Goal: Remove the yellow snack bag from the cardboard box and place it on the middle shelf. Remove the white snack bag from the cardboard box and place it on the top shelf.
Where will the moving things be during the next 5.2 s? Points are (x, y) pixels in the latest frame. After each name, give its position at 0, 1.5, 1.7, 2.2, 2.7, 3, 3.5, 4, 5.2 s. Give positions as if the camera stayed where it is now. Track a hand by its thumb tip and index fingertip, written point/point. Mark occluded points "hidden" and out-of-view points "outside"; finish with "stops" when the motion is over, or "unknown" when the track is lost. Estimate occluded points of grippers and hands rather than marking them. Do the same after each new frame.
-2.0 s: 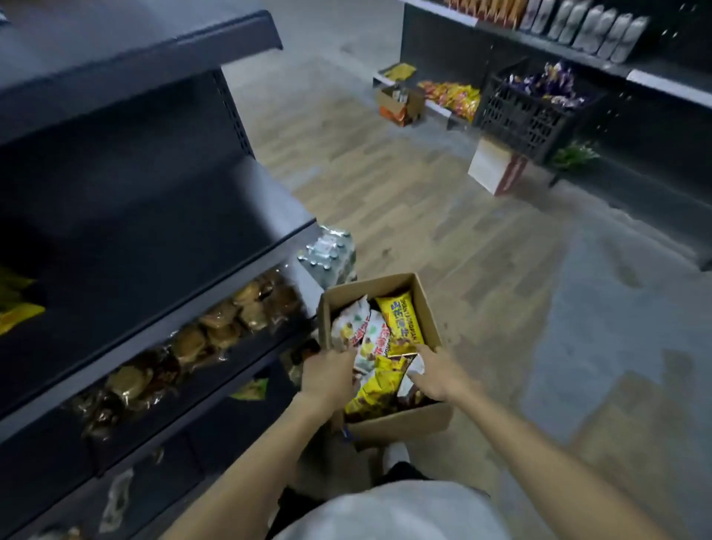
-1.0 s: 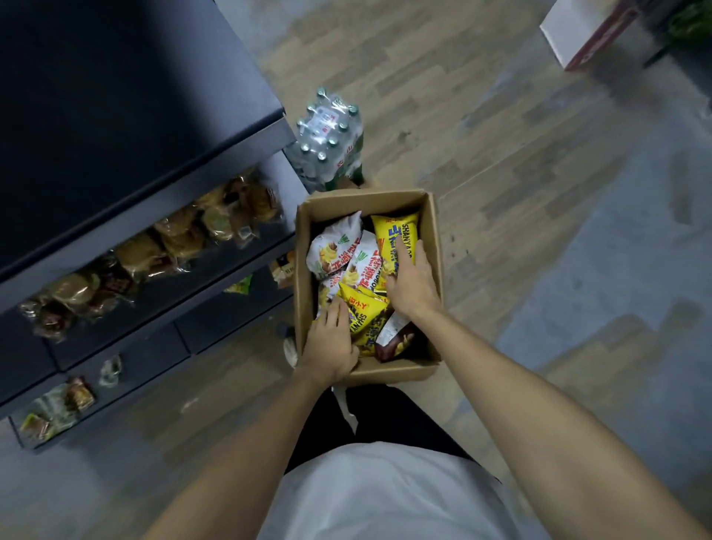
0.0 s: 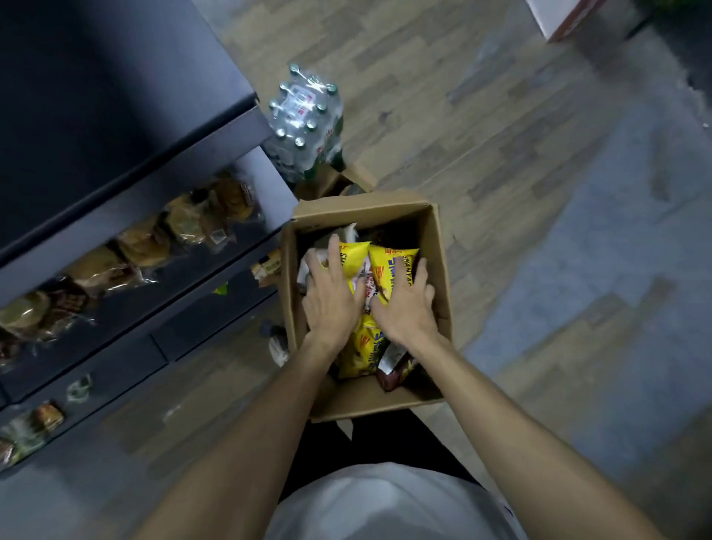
yellow snack bag: (348, 271) (290, 269) (78, 333) hidden outside outside outside outside outside
yellow snack bag: (394, 274) (352, 296) (135, 395) hidden outside outside outside outside outside
left hand: (364, 275)/(334, 240) (291, 364)/(236, 284) outside unknown
right hand: (377, 292)/(403, 254) (324, 348)/(348, 274) (73, 495)/(43, 395) unknown

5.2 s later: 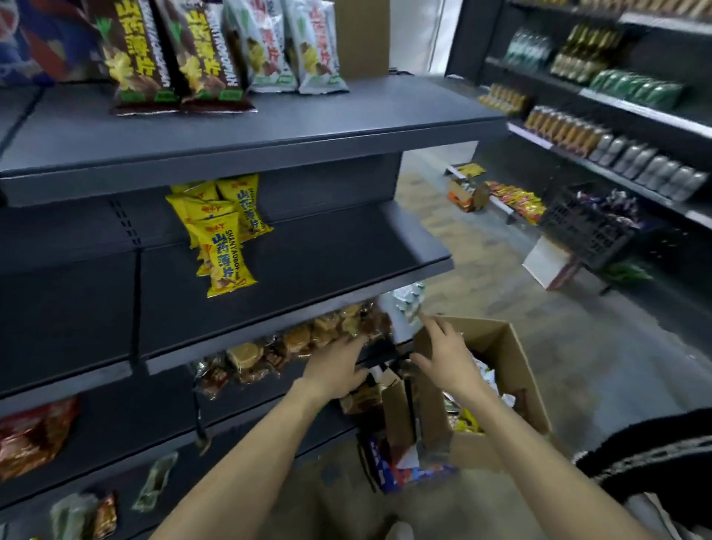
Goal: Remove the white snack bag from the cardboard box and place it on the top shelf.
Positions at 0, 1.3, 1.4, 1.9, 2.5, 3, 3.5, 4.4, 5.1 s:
white snack bag: hidden (466, 368) (466, 368) (466, 368) (466, 368) (466, 368) (458, 373) (458, 353) (456, 336)
white snack bag: hidden (484, 383) (484, 383) (484, 383) (484, 383) (484, 383) (484, 383) (471, 388) (481, 325)
left hand: (369, 366)/(367, 335) (509, 383)/(500, 363) (505, 380)/(496, 363) (481, 383)/(475, 371) (474, 374)/(478, 369) (473, 381)/(465, 360) (463, 387)/(461, 364) (463, 365)/(453, 339) (463, 348)/(450, 322)
right hand: (412, 354)/(422, 315) (541, 384)/(545, 363) (535, 381)/(540, 364) (501, 386)/(505, 379) (499, 393)/(501, 392) (497, 388)/(495, 384) (491, 393)/(483, 384) (472, 397)/(474, 382) (480, 339)/(480, 314)

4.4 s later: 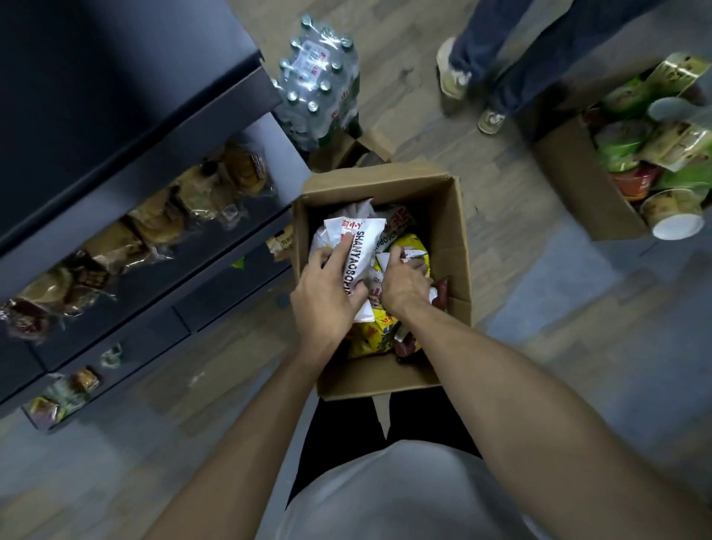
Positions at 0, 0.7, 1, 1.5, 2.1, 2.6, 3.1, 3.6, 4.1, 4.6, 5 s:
white snack bag: (353, 263) (330, 260) (333, 264) (298, 329) outside hidden hidden hidden hidden hidden hidden
white snack bag: (398, 267) (395, 207) (413, 234) (400, 300) outside hidden hidden hidden hidden hidden hidden
left hand: (360, 283)/(347, 235) (342, 284)/(319, 231) (342, 294)/(325, 236) (328, 371)/(274, 318) outside unknown
right hand: (395, 286)/(403, 259) (389, 239)/(393, 186) (393, 259)/(417, 208) (377, 337)/(391, 287) outside unknown

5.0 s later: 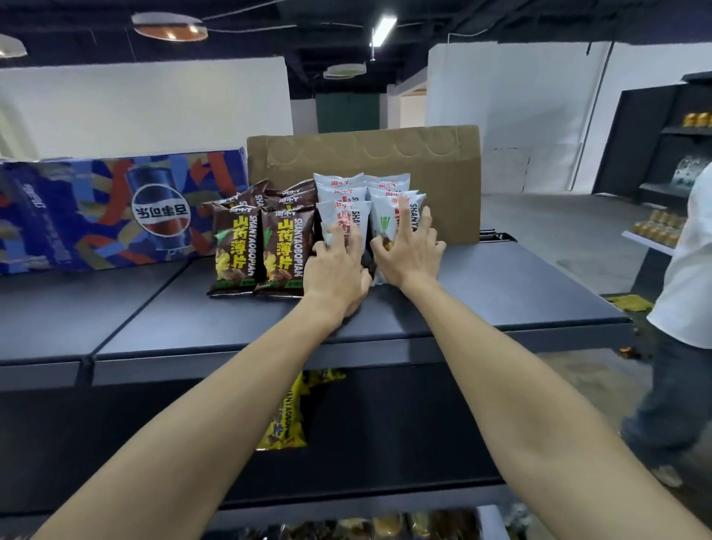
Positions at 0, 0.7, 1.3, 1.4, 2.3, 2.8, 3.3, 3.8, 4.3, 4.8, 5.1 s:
left hand: (366, 268)/(352, 223) (363, 356)/(360, 339) outside outside outside outside outside outside outside outside outside
right hand: (380, 239)/(404, 200) (428, 340)/(441, 323) outside outside outside outside outside outside outside outside outside

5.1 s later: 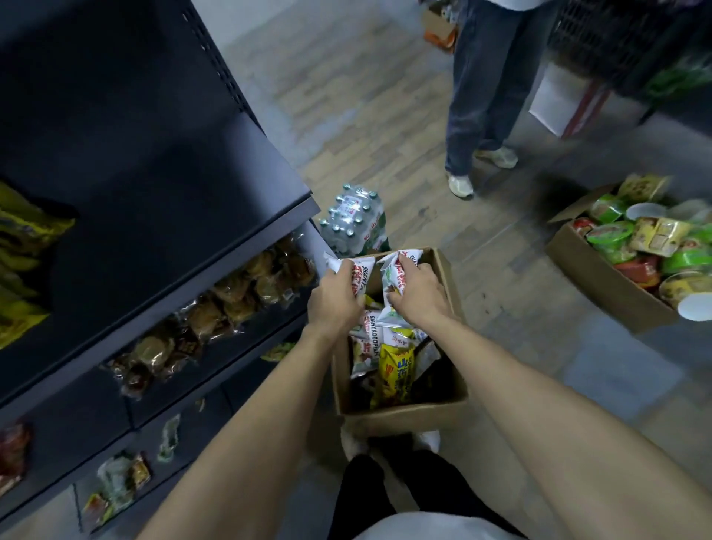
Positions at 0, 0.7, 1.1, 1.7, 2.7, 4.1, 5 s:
white snack bag: (353, 281) (136, 317) outside outside outside outside outside
white snack bag: (398, 281) (225, 285) outside outside outside outside outside
left hand: (364, 289)/(352, 273) (148, 335)/(123, 287) outside unknown
right hand: (389, 290)/(402, 251) (214, 303)/(214, 230) outside unknown

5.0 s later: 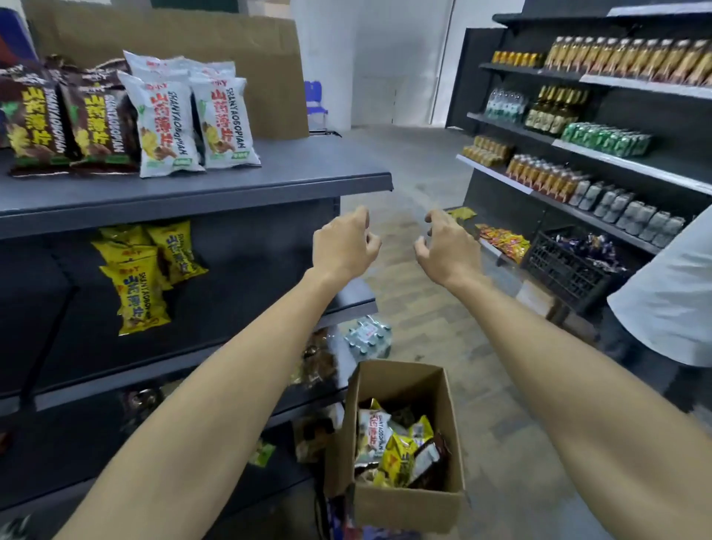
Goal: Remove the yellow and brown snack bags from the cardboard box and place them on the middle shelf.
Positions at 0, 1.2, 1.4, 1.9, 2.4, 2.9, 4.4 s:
yellow snack bag: (397, 459) (397, 459) (397, 459) (397, 459) (381, 438) (378, 436) (379, 404)
brown snack bag: (427, 460) (427, 460) (427, 460) (427, 460) (412, 439) (406, 430) (420, 397)
left hand: (369, 233)/(363, 227) (388, 455)/(385, 453) (396, 468)/(392, 465) (405, 472)/(401, 459) (395, 452)/(380, 430) (391, 446)/(372, 418) (388, 416)/(372, 388)
right hand: (422, 236)/(428, 222) (418, 458)/(425, 448) (413, 470)/(425, 455) (419, 467)/(414, 446) (404, 464)/(396, 432) (408, 443)/(401, 401) (412, 413)/(417, 378)

